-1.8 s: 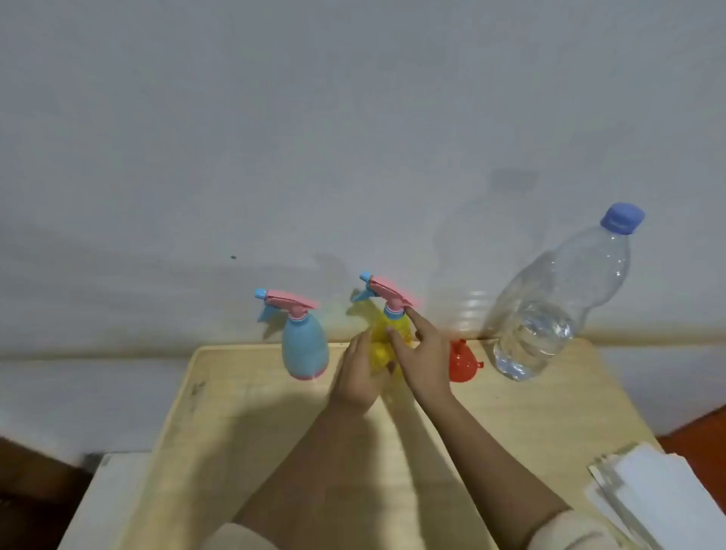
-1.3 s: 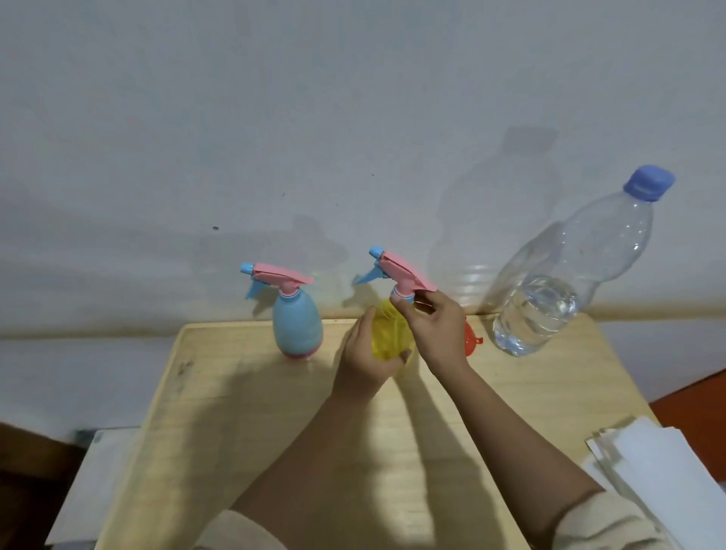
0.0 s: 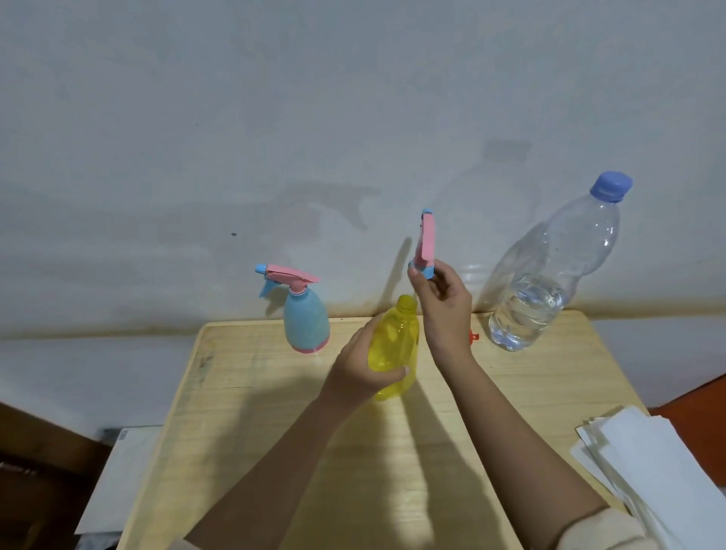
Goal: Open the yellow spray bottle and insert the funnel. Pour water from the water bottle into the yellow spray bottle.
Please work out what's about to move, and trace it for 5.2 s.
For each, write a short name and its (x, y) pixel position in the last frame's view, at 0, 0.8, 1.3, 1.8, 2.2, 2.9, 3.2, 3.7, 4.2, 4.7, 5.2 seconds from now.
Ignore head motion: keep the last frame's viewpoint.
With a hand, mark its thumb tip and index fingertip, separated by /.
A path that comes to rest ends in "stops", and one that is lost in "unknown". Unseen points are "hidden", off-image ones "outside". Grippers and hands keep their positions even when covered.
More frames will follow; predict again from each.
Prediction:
yellow spray bottle: (394, 349) (358, 372) (360, 374) (356, 377) (354, 379) (363, 369) (365, 366) (360, 378) (357, 386) (357, 384) (354, 373)
pink and blue spray head with tube: (425, 244) (420, 368) (404, 390) stops
red funnel: (473, 337) (473, 337) (473, 337) (449, 329) (449, 326) (431, 324) (421, 325) (385, 333) (345, 336) (355, 337) (358, 335)
left hand: (407, 368)/(388, 316) (378, 394)/(351, 344) (382, 395)/(353, 342) (376, 392)/(344, 343) (376, 392)/(342, 347) (388, 384)/(366, 340) (386, 385)/(370, 338) (372, 401)/(349, 343) (369, 400)/(348, 351) (369, 395)/(334, 362) (549, 341)/(523, 303)
right hand: (412, 269)/(414, 261) (415, 389)/(430, 387) (402, 415)/(416, 403) (431, 345)/(466, 317) (429, 341)/(459, 313) (407, 345)/(436, 308) (398, 344)/(441, 304) (354, 355)/(376, 283) (319, 354)/(341, 300) (339, 358)/(361, 298) (540, 343)/(564, 319)

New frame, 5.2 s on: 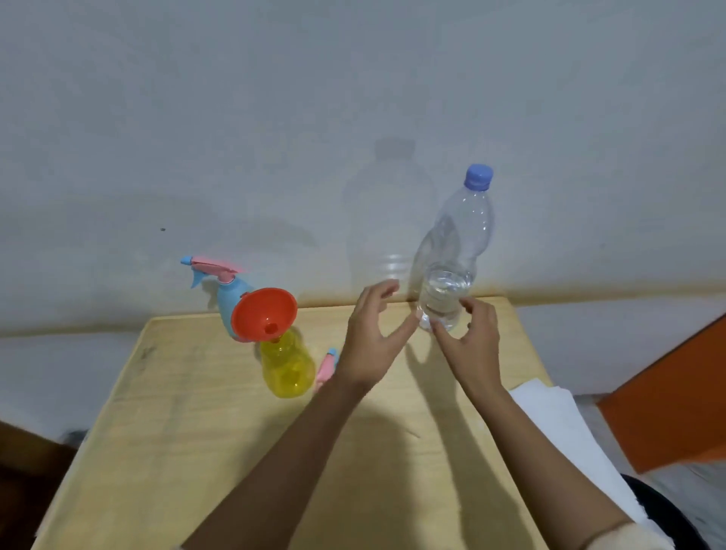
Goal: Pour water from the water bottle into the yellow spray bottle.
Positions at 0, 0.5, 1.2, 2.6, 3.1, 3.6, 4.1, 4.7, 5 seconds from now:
large clear water bottle: (455, 253) (461, 246) (493, 329) (498, 404) (494, 402) (494, 392) (496, 387) (393, 360) (408, 352)
blue water bottle cap: (479, 177) (480, 175) (536, 250) (555, 326) (375, 429) (373, 468) stops
left hand: (421, 313)/(404, 282) (488, 236)/(458, 182) (543, 334)/(505, 254) (588, 312)/(540, 307) (389, 438)/(376, 415) (387, 475)/(368, 450) (549, 427)/(497, 335) (378, 349)/(313, 310) (363, 341)/(310, 317)
right hand: (431, 319)/(455, 298) (425, 273)/(469, 245) (450, 361)/(502, 318) (464, 409)/(529, 333) (465, 409)/(534, 333) (469, 415)/(550, 342) (448, 441)/(493, 384) (407, 412)/(420, 330) (417, 398)/(413, 316)

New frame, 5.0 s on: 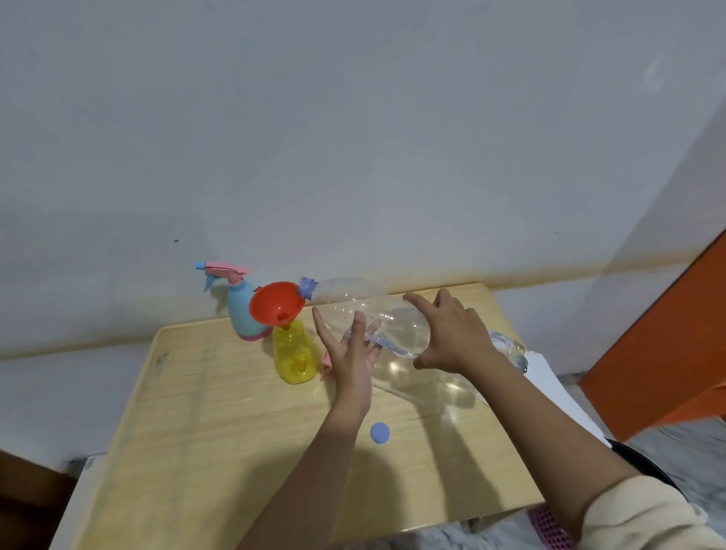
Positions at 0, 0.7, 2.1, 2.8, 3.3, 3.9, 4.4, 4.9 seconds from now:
large clear water bottle: (403, 323) (408, 310) (401, 319) (458, 302) (467, 310) stops
left hand: (366, 311)/(318, 300) (355, 303)/(320, 302) (366, 303)/(316, 290) (484, 298)/(450, 237) (497, 309)/(462, 251) (495, 311)/(461, 255) (342, 356)/(336, 349) (298, 350)/(281, 327)
right hand: (413, 359)/(404, 293) (426, 334)/(403, 272) (413, 355)/(405, 288) (427, 341)/(464, 299) (434, 350)/(472, 307) (447, 352)/(483, 310) (382, 374)/(396, 348) (255, 329)/(299, 274)

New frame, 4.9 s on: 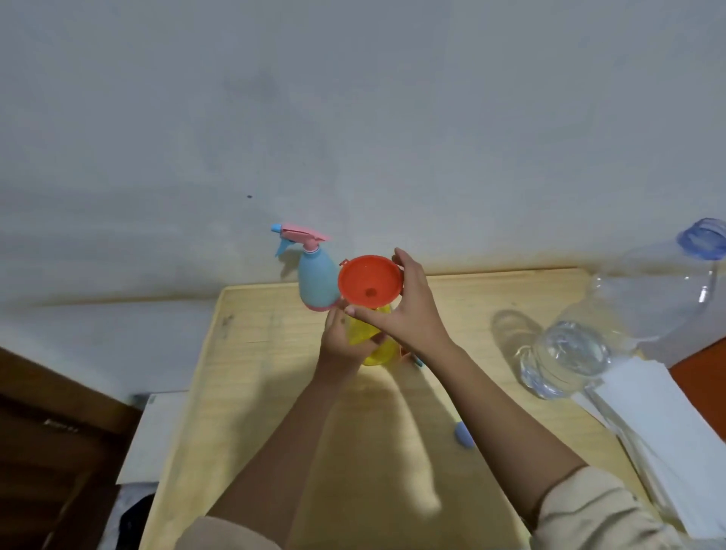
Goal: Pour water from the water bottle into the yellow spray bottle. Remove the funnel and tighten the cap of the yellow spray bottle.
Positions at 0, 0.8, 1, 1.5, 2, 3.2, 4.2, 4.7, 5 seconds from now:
yellow spray bottle: (371, 338) (374, 345) (375, 346) (375, 346) (375, 347) (374, 338) (372, 340) (362, 350) (356, 353)
pink and blue spray head with tube: (412, 358) (412, 358) (412, 358) (412, 358) (412, 358) (412, 358) (412, 358) (411, 342) (410, 341)
red funnel: (370, 282) (373, 288) (372, 288) (372, 286) (369, 286) (395, 260) (466, 339) (461, 345) (461, 345)
left hand: (387, 336)/(363, 305) (388, 339)/(369, 314) (389, 340)/(370, 315) (391, 340)/(369, 314) (392, 341)/(371, 313) (390, 342)/(368, 309) (389, 345)/(362, 310) (376, 356)/(351, 318) (370, 358)/(345, 321)
right hand: (347, 311)/(395, 248) (347, 314)/(388, 254) (347, 314)/(388, 253) (345, 312)/(387, 251) (344, 312)/(386, 250) (383, 275)/(425, 243) (446, 345)/(488, 320) (408, 360)/(409, 349) (417, 358)/(420, 349)

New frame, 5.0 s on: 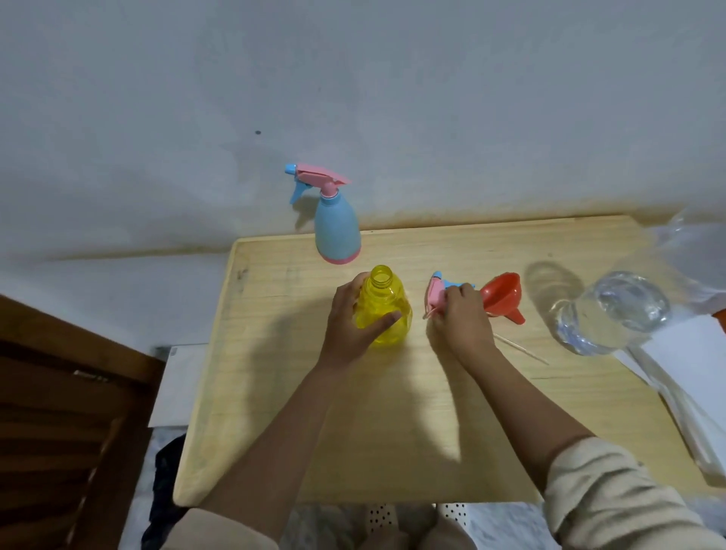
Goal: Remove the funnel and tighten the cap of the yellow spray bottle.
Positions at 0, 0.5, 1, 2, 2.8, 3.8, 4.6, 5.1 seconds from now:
yellow spray bottle: (382, 307) (382, 308) (382, 310) (386, 301) (392, 270) (398, 291) (432, 397) outside
pink and blue spray head with tube: (437, 295) (447, 234) (456, 100) (384, 221) (402, 171) (411, 173) (473, 291) (401, 487)
left hand: (398, 313)/(370, 273) (398, 315)/(374, 273) (400, 316)/(378, 274) (409, 324)/(368, 260) (415, 294)/(374, 217) (424, 317)/(382, 230) (462, 427)/(410, 330) outside/(329, 529)
right hand: (444, 313)/(448, 303) (437, 255)/(443, 251) (422, 157)/(430, 141) (386, 254)/(385, 237) (400, 210)/(408, 182) (401, 203)/(399, 199) (413, 269)/(429, 259) (386, 454)/(393, 462)

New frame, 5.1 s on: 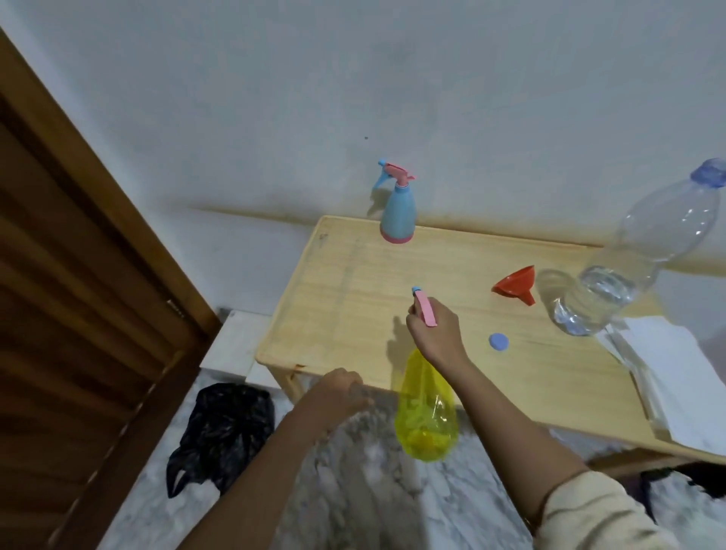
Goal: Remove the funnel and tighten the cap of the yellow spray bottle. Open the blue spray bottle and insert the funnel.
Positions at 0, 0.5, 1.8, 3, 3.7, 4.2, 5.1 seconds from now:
yellow spray bottle: (427, 407) (400, 442) (399, 371) (463, 218) (460, 206) stops
pink and blue spray head with tube: (424, 307) (387, 336) (408, 277) (481, 174) stops
left hand: (381, 398)/(358, 391) (343, 409)/(325, 405) (382, 385)/(392, 325) (469, 221)/(457, 207) (457, 210)/(442, 203) (412, 209)/(387, 207) (423, 221)/(412, 201)
right hand: (414, 318)/(417, 326) (379, 340)/(372, 350) (397, 288)/(401, 290) (468, 181)/(489, 169) (477, 176)/(501, 163) (398, 193)/(404, 184) (411, 178)/(420, 165)

